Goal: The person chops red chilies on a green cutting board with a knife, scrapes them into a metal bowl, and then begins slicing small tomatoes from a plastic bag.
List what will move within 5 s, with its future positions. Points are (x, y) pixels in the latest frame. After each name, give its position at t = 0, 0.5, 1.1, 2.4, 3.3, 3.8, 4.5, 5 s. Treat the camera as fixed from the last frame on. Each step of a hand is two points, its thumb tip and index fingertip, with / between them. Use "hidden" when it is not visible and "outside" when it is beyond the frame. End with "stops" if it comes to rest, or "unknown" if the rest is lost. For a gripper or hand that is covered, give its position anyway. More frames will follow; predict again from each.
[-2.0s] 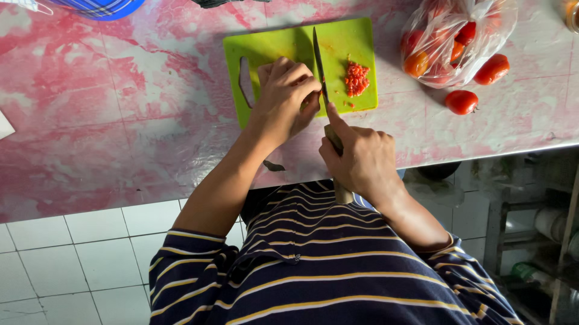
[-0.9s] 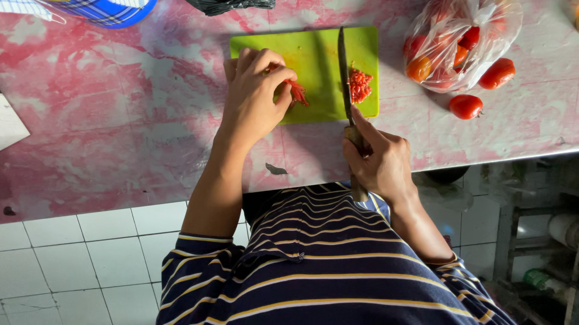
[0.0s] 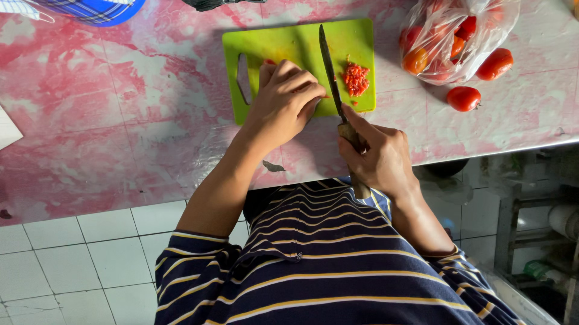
wooden-handled knife: (337, 99) (333, 99) (327, 103) (322, 108) (316, 103) (313, 96) (313, 91) (338, 87)
bunch of thin red tomato strips: (322, 97) (323, 97) hidden (316, 96) hidden hidden (299, 95) (296, 91)
left hand: (317, 101)/(321, 96) (312, 103)/(319, 99) (313, 103)/(314, 99) (309, 102)/(309, 98) (306, 108)/(303, 102) (307, 105)/(303, 99) (297, 97)/(295, 97) (285, 98)/(291, 94)
right hand: (344, 142)/(347, 105) (335, 140)/(337, 103) (324, 145)/(328, 109) (318, 149)/(323, 111) (318, 146)/(318, 108) (316, 136)/(316, 98) (319, 137)/(321, 98) (343, 127)/(346, 91)

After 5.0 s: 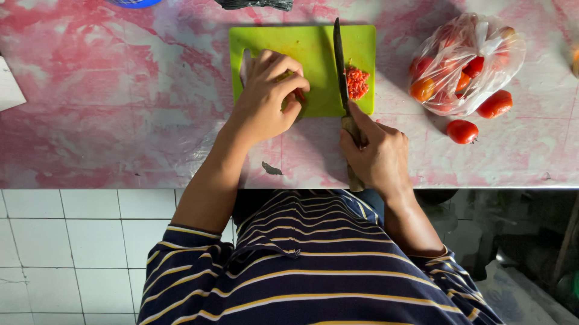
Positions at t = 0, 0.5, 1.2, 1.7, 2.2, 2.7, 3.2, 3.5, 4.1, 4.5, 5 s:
wooden-handled knife: (345, 94) (331, 104) (350, 102) (336, 96) (335, 99) (333, 95) (338, 101) (334, 93) (334, 105) (330, 105) (331, 99)
bunch of thin red tomato strips: (303, 92) (300, 88) hidden hidden (324, 93) stops
left hand: (292, 98)/(298, 95) (292, 90)/(301, 74) (322, 92)/(329, 86) (318, 98)/(320, 93) (311, 98)/(319, 96) (315, 100)/(316, 94) (320, 106)/(322, 97) (321, 107)/(321, 100) stops
right hand: (344, 133)/(352, 99) (337, 148)/(343, 111) (363, 148)/(364, 115) (341, 139)/(347, 101) (335, 142)/(342, 107) (335, 138)/(338, 103) (336, 144)/(341, 111) (329, 137)/(336, 102) (329, 147)/(335, 113) (326, 147)/(332, 111) (324, 139)/(331, 103)

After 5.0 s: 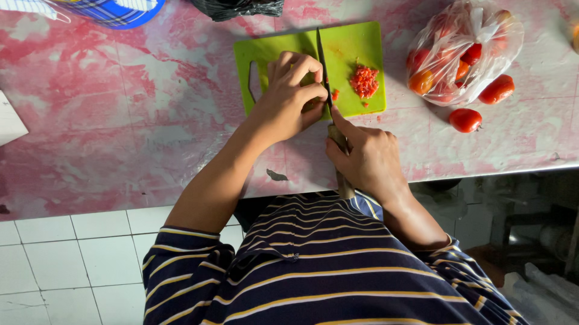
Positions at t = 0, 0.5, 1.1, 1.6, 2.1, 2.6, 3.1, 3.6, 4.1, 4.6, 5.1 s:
wooden-handled knife: (330, 102) (328, 96) (331, 102) (330, 95) (334, 108) (340, 106) (328, 107) (328, 108) (326, 108) (326, 111) (323, 112)
bunch of thin red tomato strips: (324, 98) (324, 96) (323, 96) (323, 96) (302, 95) (310, 95) (319, 95) (317, 98) stops
left hand: (319, 109)/(317, 103) (320, 105)/(319, 99) (320, 103)/(317, 100) (318, 100)/(318, 97) (300, 96)/(304, 91) (311, 96)/(310, 93) (314, 101)/(314, 98) (311, 102)/(313, 96) (313, 101)/(311, 94) (313, 103)/(310, 96) (309, 101)/(308, 96)
right hand: (327, 142)/(331, 106) (327, 139)/(331, 102) (330, 143)/(334, 109) (327, 137)/(333, 100) (333, 147)/(339, 112) (340, 149)/(348, 112) (329, 148)/(335, 112) (329, 148)/(331, 115) (326, 149)/(330, 115) (322, 152)/(328, 116) (318, 154)/(325, 117)

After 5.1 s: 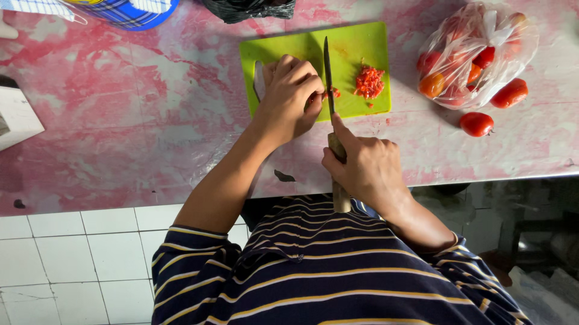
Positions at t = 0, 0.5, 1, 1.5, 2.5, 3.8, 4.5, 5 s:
wooden-handled knife: (332, 111) (331, 107) (327, 107) (329, 97) (321, 111) (333, 97) (324, 104) (321, 98)
left hand: (318, 100)/(317, 95) (319, 97)/(321, 96) (317, 96)/(318, 97) (312, 90)/(309, 85) (296, 107)/(292, 105) (317, 100)/(316, 95) (312, 102)/(311, 99) (311, 103)/(312, 97)
right hand: (326, 152)/(334, 116) (325, 149)/(334, 112) (319, 148)/(328, 110) (326, 141)/(335, 102) (322, 151)/(326, 113) (332, 135)/(338, 99) (319, 147)/(327, 110) (316, 139)/(323, 101)

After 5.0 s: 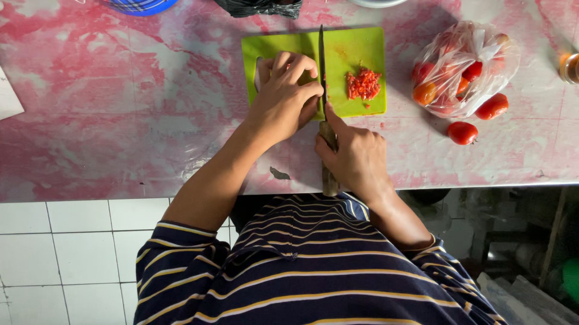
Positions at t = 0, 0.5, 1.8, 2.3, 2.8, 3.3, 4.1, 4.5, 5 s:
wooden-handled knife: (325, 99) (324, 107) (311, 108) (355, 105) (352, 104) (360, 115) (356, 120) (356, 112) (361, 108)
small cut tomato piece: (297, 75) (297, 75) (269, 61) (299, 82) (308, 79) stops
left hand: (314, 103)/(316, 97) (313, 95)/(316, 87) (274, 71)/(275, 48) (298, 94)/(310, 70) (342, 133)/(367, 110) (330, 107)/(344, 78) (344, 108)/(360, 73) (320, 87)/(324, 35) (358, 130)/(378, 97)
right hand: (317, 140)/(326, 103) (319, 147)/(326, 112) (312, 148)/(318, 111) (348, 144)/(360, 108) (359, 141)/(385, 106) (369, 149)/(391, 115) (372, 157)/(379, 137) (363, 151)/(375, 125) (368, 146)/(374, 129)

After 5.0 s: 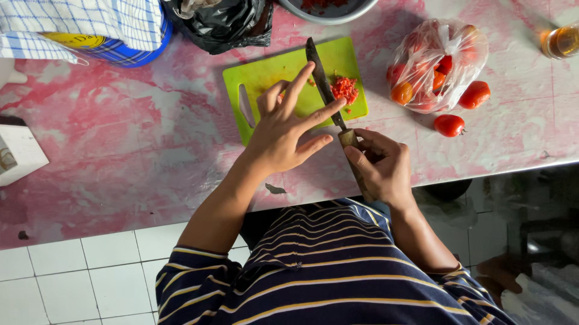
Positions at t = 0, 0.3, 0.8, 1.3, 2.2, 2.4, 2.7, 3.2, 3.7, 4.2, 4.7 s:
wooden-handled knife: (337, 116) (336, 119) (356, 129) (354, 116) (325, 126) (320, 126) (316, 124) (302, 128) (305, 130) stops
small cut tomato piece: (280, 97) (280, 97) (280, 97) (271, 100) (271, 107) (273, 108) (275, 108) (282, 111) (285, 110) stops
left hand: (333, 137)/(344, 104) (322, 125)/(335, 98) (296, 113)/(294, 90) (276, 108)/(281, 94) (281, 120)/(273, 95) (279, 116)/(271, 102) (281, 116)/(274, 104) (286, 115)/(276, 107) (289, 116)/(284, 107) stops
right hand: (350, 150)/(354, 134) (349, 155)/(355, 135) (375, 158)/(379, 135) (376, 142)/(380, 119) (340, 155)/(345, 131) (332, 156)/(336, 131) (325, 156)/(334, 132) (313, 159)/(320, 136) (313, 163)/(317, 128) (309, 166)/(313, 133) (306, 163)/(313, 134)

